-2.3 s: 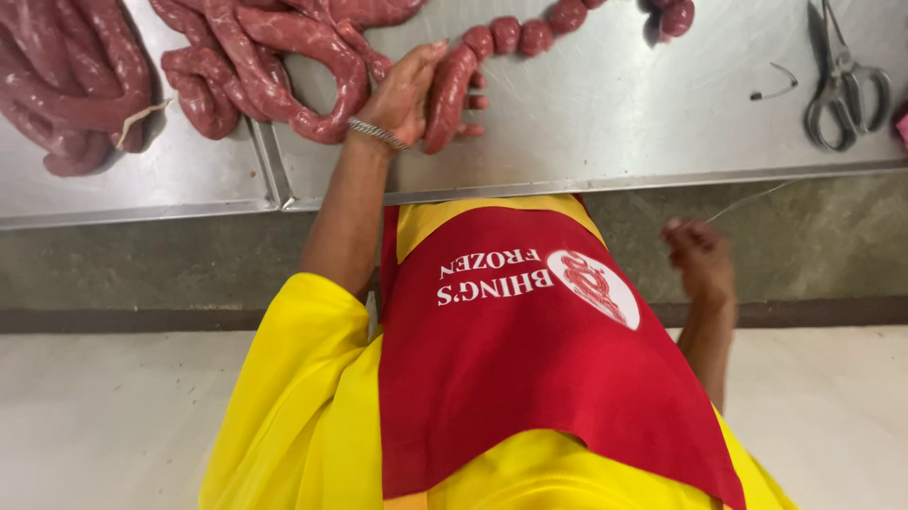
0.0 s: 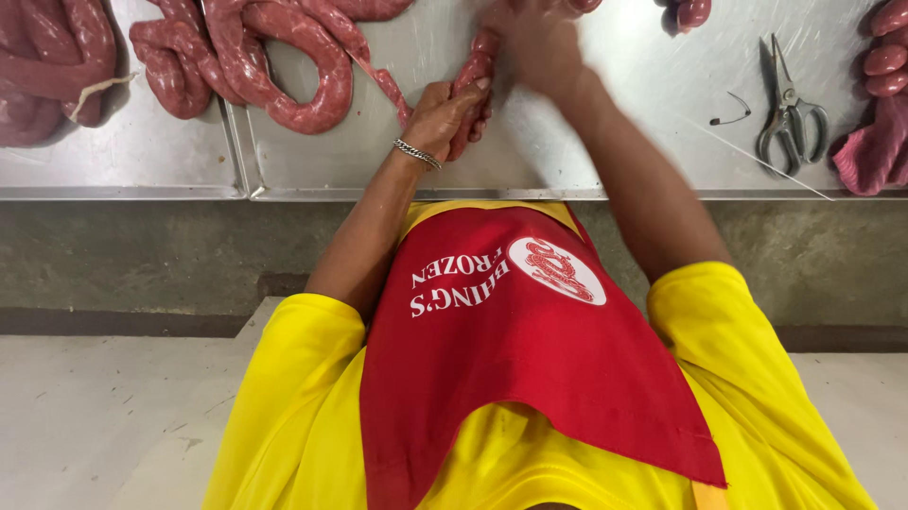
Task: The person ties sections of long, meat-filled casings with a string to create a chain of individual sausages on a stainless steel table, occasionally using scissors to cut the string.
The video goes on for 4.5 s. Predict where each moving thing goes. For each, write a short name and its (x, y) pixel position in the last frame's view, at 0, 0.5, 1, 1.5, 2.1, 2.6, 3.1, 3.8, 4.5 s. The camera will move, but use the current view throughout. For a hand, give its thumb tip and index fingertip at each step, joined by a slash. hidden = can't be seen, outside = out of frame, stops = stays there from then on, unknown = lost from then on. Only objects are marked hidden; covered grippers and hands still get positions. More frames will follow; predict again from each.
chain of tied sausage links: (487, 42) (503, 26) (546, 25) (539, 8) (488, 25) (535, 14) (491, 31) (491, 19) (522, 4)
long meat-filled casing: (305, 118) (307, 123) (311, 127) (313, 123) (314, 116) (312, 121) (321, 115) (326, 107) (310, 122)
thin white string: hidden (751, 192) (746, 217) (751, 212) (758, 205) (771, 233) (751, 224) (719, 211) hidden
left hand: (483, 80)/(485, 96) (474, 82)/(485, 109) (457, 71)/(480, 90) (464, 90)/(461, 109) (459, 74)/(464, 109) (425, 83)/(424, 100) (447, 92)/(452, 108) (439, 81)/(440, 92) (450, 102)/(460, 126)

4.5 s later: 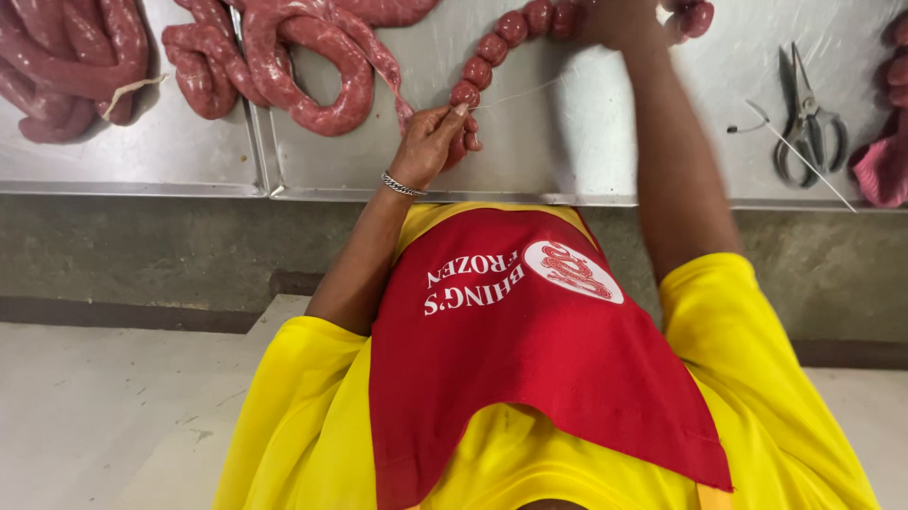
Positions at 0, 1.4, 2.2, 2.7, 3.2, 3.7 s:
chain of tied sausage links: (539, 17) (541, 17) (496, 30) (477, 55) (509, 22) (489, 46)
gray-handled scissors: (806, 115) (806, 115) (806, 115) (806, 115) (814, 158) (636, 184)
thin white string: hidden (786, 166) (765, 219) (666, 289) (519, 152) (498, 136)
left hand: (463, 108)/(472, 132) (473, 122)/(471, 147) (474, 98)/(479, 114) (457, 91)/(465, 110) (443, 91)/(448, 91) (450, 111)/(462, 119)

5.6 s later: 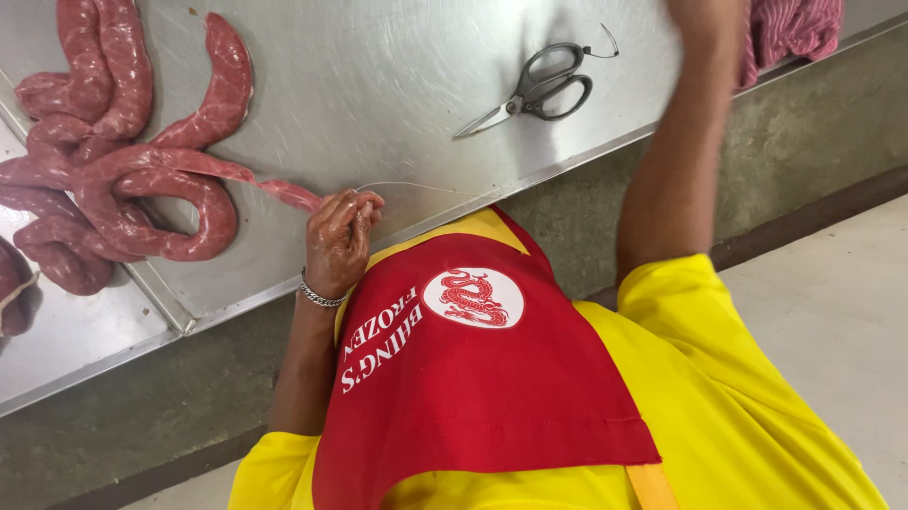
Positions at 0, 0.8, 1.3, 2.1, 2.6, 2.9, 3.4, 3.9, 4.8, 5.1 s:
long meat-filled casing: (191, 245) (194, 247) (221, 230) (205, 225) (209, 228) (211, 227) (190, 232) (236, 213) (254, 189) (329, 184)
gray-handled scissors: (525, 101) (525, 101) (525, 101) (525, 101) (525, 101) (525, 101) (525, 101) (555, 75) (642, 22) (642, 22)
thin white string: (418, 186) (418, 175) (351, 186) (381, 180) (361, 153) (380, 166) (433, 140) (614, 59) stops
left hand: (368, 203)/(376, 205) (315, 171)/(328, 182) (360, 167)/(356, 140) (330, 169)/(341, 169) (354, 168)/(350, 148) (353, 176)/(360, 171) (320, 166)/(335, 169) (197, 189)/(113, 186) (286, 196)/(258, 173) (384, 187)/(359, 139)

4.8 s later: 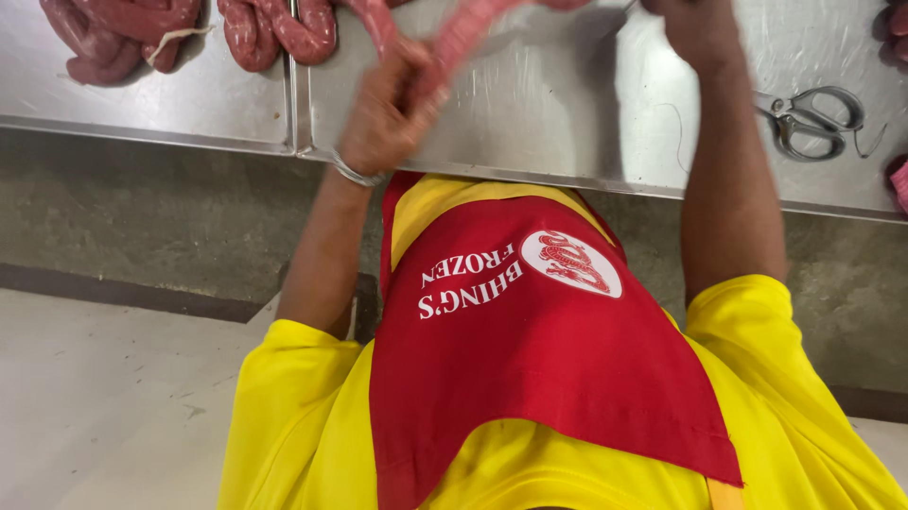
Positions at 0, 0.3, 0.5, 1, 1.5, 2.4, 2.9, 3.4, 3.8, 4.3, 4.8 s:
long meat-filled casing: (418, 78) (457, 113) (472, 103) (448, 139) (464, 128) (459, 126) (448, 125) (434, 99) (401, 122) (405, 124) (390, 136)
left hand: (440, 100)/(434, 64) (507, 140)/(513, 83) (503, 146)/(488, 102) (495, 152)/(479, 154) (504, 135)/(494, 135) (501, 132)/(482, 127) (488, 134)/(469, 109) (458, 125)/(440, 89) (462, 152)/(444, 139) (457, 146)/(450, 139) (426, 155)/(430, 137)

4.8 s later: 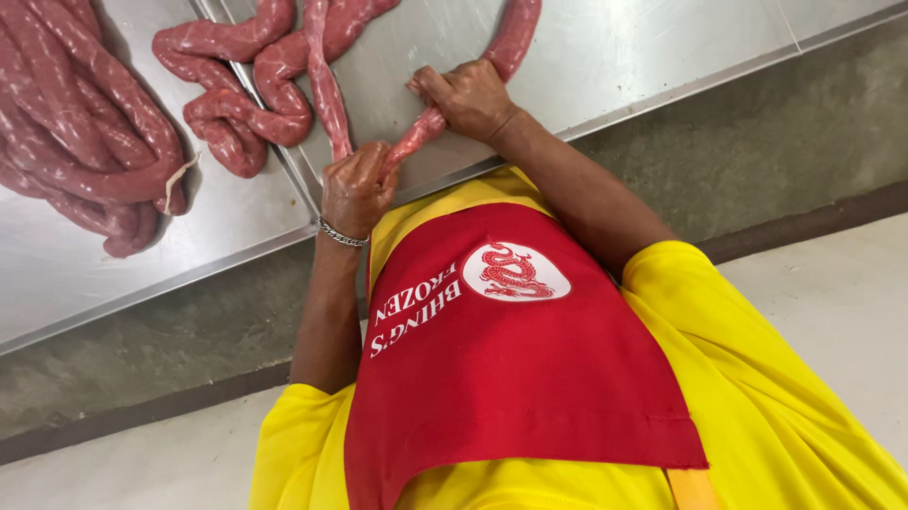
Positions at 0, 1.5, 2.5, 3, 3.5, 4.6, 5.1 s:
long meat-filled casing: (352, 163) (300, 121) (345, 177) (332, 184) (326, 180) stops
open safety pin: hidden hidden hidden outside hidden hidden (613, 33)
left hand: (392, 166)/(385, 148) (217, 134)/(201, 137) (423, 160)/(409, 143) (445, 158)/(422, 137) (446, 154)/(436, 124) (439, 153)/(439, 126) (433, 148)/(433, 121)
right hand: (414, 90)/(423, 79) (467, 92)/(471, 74) (581, 42)/(583, 22) outside outside (513, 53)/(498, 50) outside

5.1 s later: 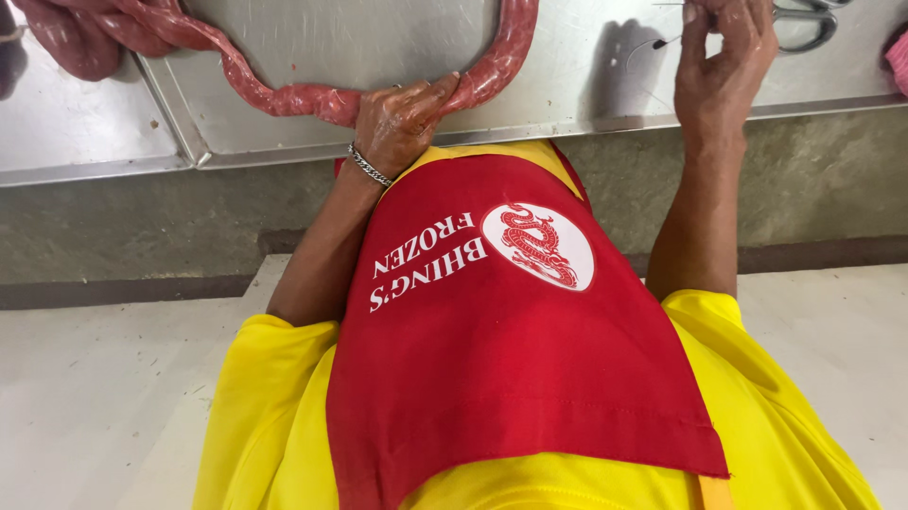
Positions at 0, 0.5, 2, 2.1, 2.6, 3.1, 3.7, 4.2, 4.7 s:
long meat-filled casing: (312, 99) (311, 106) (330, 120) (322, 118) (309, 120) (301, 124) (316, 112) (300, 104) (312, 99)
thin white string: (634, 57) (634, 57) (559, 57) (593, 74) (751, 154) (638, 163) (662, 178) (685, 193) (597, 87)
open safety pin: (667, 41) (899, 11) stops
left hand: (444, 106)/(454, 76) (463, 128)/(450, 82) (527, 53)/(526, 61) (521, 37)/(517, 58) (493, 25)/(497, 61) (484, 69)/(486, 27) (490, 34)/(483, 61) (461, 31)/(469, 57) (468, 54)/(476, 31)
right hand: (705, 9)/(699, 11) (878, 24)/(876, 30) (579, 18)/(578, 19) (518, 78)/(471, 39) (671, 187)/(657, 175) (678, 178)/(667, 184) (488, 117)/(495, 94) (613, 211)/(610, 213) (725, 95)/(706, 97)

